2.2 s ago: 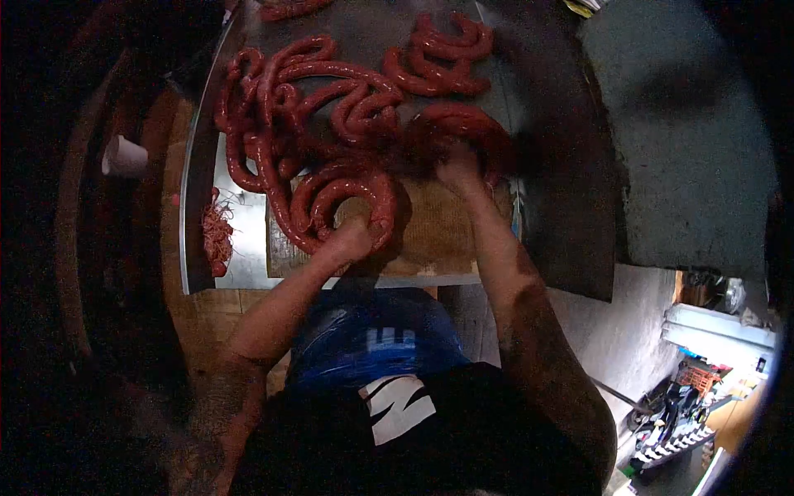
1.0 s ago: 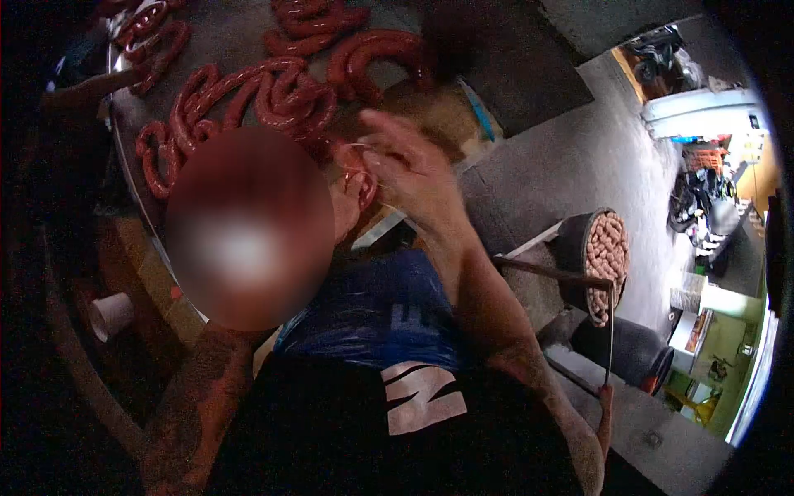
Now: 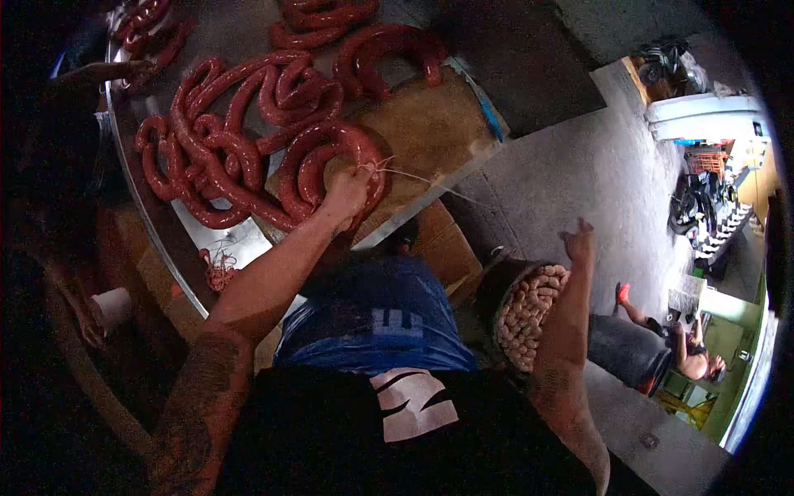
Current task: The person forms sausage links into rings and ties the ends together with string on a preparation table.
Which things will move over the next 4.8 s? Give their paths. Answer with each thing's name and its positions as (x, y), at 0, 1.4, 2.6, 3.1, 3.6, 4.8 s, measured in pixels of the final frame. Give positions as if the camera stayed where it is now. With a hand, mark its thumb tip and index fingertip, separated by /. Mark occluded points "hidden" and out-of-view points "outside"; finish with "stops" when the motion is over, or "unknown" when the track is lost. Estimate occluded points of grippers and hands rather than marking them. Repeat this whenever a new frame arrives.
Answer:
coiled red sausage links: (328, 141) (336, 146) (318, 151) (312, 154) (313, 149) (336, 147)
thin white string: (422, 180) (416, 172) (396, 179) (408, 165) (301, 167) (400, 182)
left hand: (367, 168)/(371, 182) (343, 174)/(348, 182) (344, 188)/(350, 193) (356, 181)/(358, 176) (319, 173)/(330, 179) (369, 187)/(371, 189)
right hand: (568, 230)/(579, 219) (640, 187)/(624, 165) (499, 175)/(484, 163) (369, 193)/(356, 182) (309, 154)/(287, 145) (452, 166)/(448, 162)

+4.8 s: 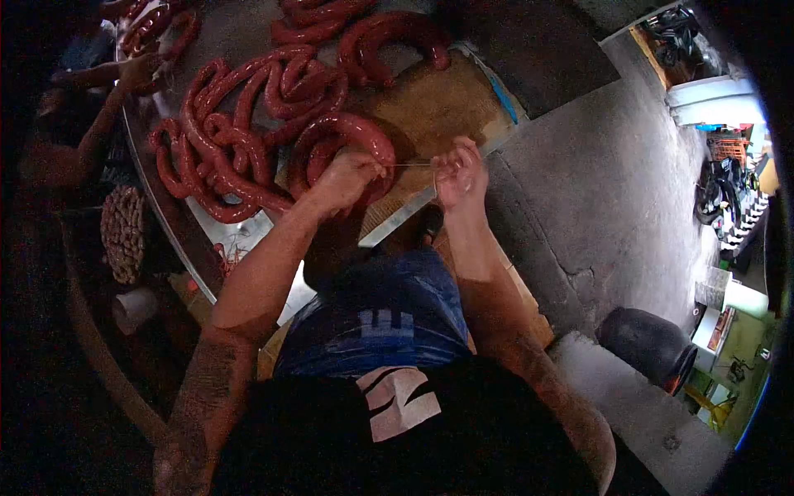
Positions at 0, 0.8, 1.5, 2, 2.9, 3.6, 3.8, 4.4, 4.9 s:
coiled red sausage links: (340, 131) (328, 130) (352, 129) (332, 124) (326, 136) (388, 106) (366, 125) (348, 119) (365, 121)
thin white string: (409, 165) (338, 152) (450, 170) (332, 138) (421, 167) (475, 152) (440, 183) (411, 159) (407, 121)
left hand: (377, 170)/(379, 173) (354, 153)/(360, 157) (394, 166)/(394, 167) (363, 140)/(371, 152) (342, 207)/(339, 179) (312, 285)/(306, 270) (190, 141)/(195, 130) (374, 150)/(397, 149) (381, 147)/(390, 153)
right hand: (464, 146)/(459, 141) (363, 141)/(350, 141) (523, 187)/(516, 169) (361, 137)/(344, 130) (473, 121)/(459, 110) (501, 126)/(496, 128) (462, 164)/(454, 168) (437, 140)/(427, 142) (412, 104)/(406, 105)

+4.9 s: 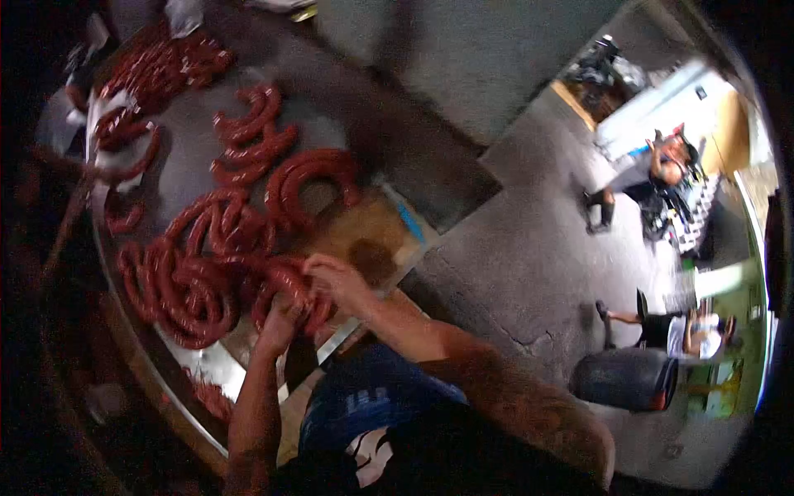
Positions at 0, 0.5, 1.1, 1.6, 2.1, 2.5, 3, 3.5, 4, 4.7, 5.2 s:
coiled red sausage links: (285, 279) (307, 281) (267, 286) (287, 273) (282, 283) (273, 284) (285, 278) (270, 283) (287, 277) (269, 285) (280, 279)
thin white string: (310, 288) (456, 266) (280, 300) (379, 287) (329, 302) (332, 281) (365, 274) (303, 281) (370, 310) (318, 293) (350, 310)
left hand: (300, 301)/(309, 302) (318, 306)/(319, 302) (295, 295)/(305, 299) (315, 290)/(316, 299) (322, 295)/(327, 297) (306, 284)/(311, 285) (341, 306)/(340, 302) (309, 280)/(319, 287) (337, 299)/(335, 298) (302, 279)/(316, 296) (329, 298)/(326, 307)
right hand: (313, 273)/(308, 274) (552, 260)/(551, 246) (298, 285)/(289, 281) (578, 286)/(572, 283) (353, 304)/(342, 296) (364, 286)/(355, 281) (370, 315)/(358, 302) (311, 277)/(303, 274) (588, 316)/(589, 299) (325, 286)/(330, 289) (389, 336)/(388, 324)

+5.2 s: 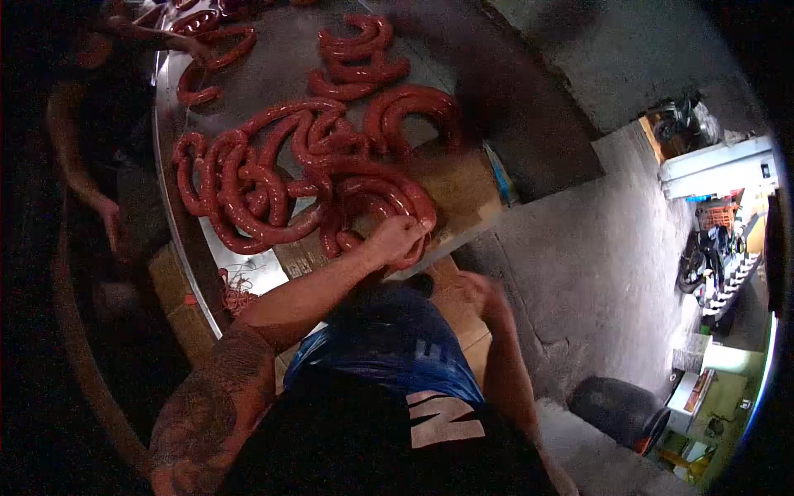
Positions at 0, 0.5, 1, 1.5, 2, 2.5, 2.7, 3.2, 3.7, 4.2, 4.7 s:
coiled red sausage links: (378, 193) (373, 196) (376, 195) (389, 198) (395, 197) (388, 197) (380, 200) (382, 201) (383, 203) (383, 228) (363, 233)
thin white string: (437, 246) (465, 245) (456, 241) (446, 236) (451, 222) hidden hidden hidden hidden hidden hidden
blue-handled knife: (500, 177) (500, 177) (500, 164) (509, 231) (459, 232) (484, 225) (497, 173) stops
left hand: (428, 225)/(417, 235) (407, 240)/(404, 245) (412, 243)/(396, 222) (440, 243)/(442, 227) (451, 234)/(449, 210) (407, 238)/(416, 216) (394, 248)/(403, 242) (388, 242)/(394, 241) (394, 234)/(377, 217) (381, 213)/(372, 193) (389, 261)/(377, 255)
right hand: (470, 281)/(469, 269) (515, 237)/(502, 226) (506, 187)/(507, 175) (511, 237)/(502, 224) (469, 234)/(460, 223) (482, 228)/(477, 213) (503, 198)/(510, 181) (397, 287)/(402, 275) (447, 236)/(438, 237) (414, 210)/(408, 208) (404, 211)/(403, 210)

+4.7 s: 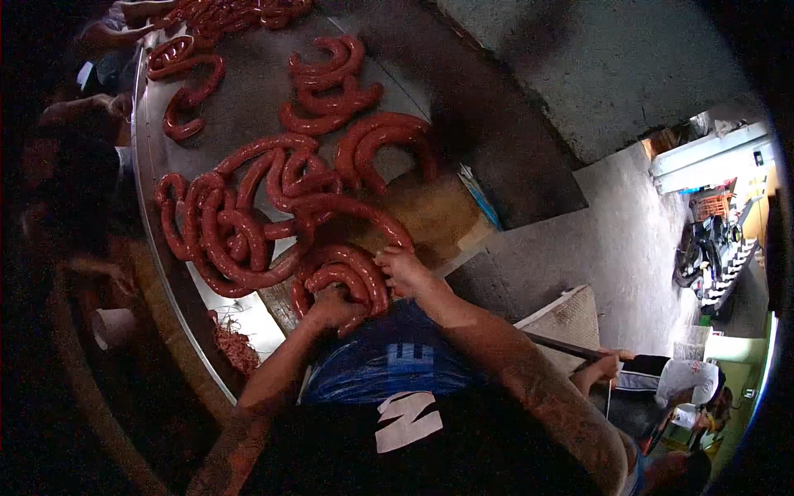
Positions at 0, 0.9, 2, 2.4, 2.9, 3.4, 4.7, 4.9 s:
coiled red sausage links: (342, 273) (374, 89) (349, 104) stops
long red sausage rope: (246, 213) (292, 173) (231, 220) (219, 235) (224, 233) (257, 226) (257, 226) (256, 233)
thin white string: hidden hidden hidden hidden hidden hidden (416, 283) (396, 262)
left hand: (365, 306)/(355, 297) (391, 69)/(402, 67) (344, 261)/(348, 254) (314, 325)/(309, 300) (369, 322)/(362, 300) (397, 252)/(385, 267) (404, 271)/(391, 281) (387, 257)/(393, 277)
right hand: (378, 254)/(379, 250) (501, 252)/(490, 253) (360, 202)/(347, 223) (375, 254)/(375, 249) (334, 241)/(338, 241) (441, 195)/(439, 188) (423, 277)/(420, 273) (402, 265)/(402, 261)

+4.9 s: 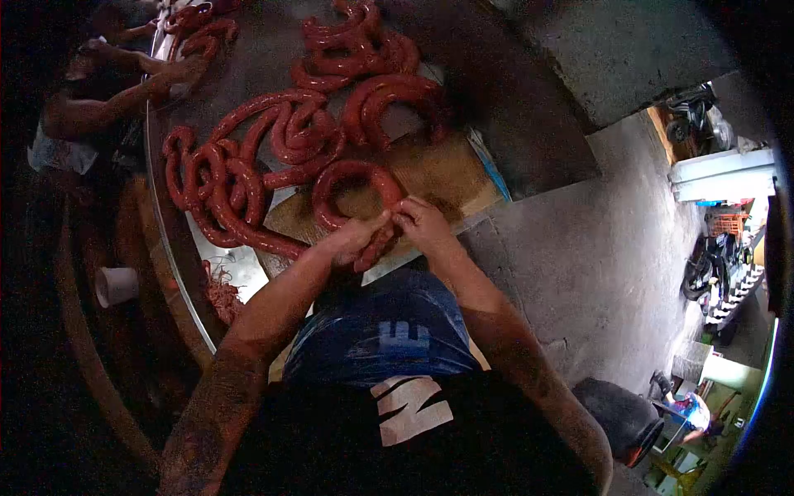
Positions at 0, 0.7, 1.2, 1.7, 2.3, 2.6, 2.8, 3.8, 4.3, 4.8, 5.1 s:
long red sausage rope: (246, 171) (249, 170) (238, 165) (251, 157) (255, 173) (291, 160) (317, 157) (320, 147) (318, 149) (326, 152) (323, 154)
thin white string: (392, 216) (443, 246) (368, 203) (433, 236) (410, 229) (453, 240) (461, 244) (511, 274) (438, 242) (424, 225) hidden
left hand: (383, 210)/(389, 234) (401, 216)/(396, 227) (379, 192)/(382, 214) (398, 205)/(391, 225) (385, 210)/(381, 222) (391, 212)/(395, 214) (413, 224)/(424, 216) (379, 205)/(395, 206) (392, 200)/(401, 204) (386, 216)/(394, 213) (394, 222)/(405, 214)
right hand: (396, 218)/(397, 214) (570, 291)/(566, 265) (378, 194)/(367, 193) (474, 256)/(483, 246) (459, 217)/(459, 214) (562, 276)/(563, 267) (456, 226)/(461, 197) (579, 283)/(586, 277) (485, 262)/(482, 245) (452, 227)/(465, 207) (491, 213)/(501, 196)

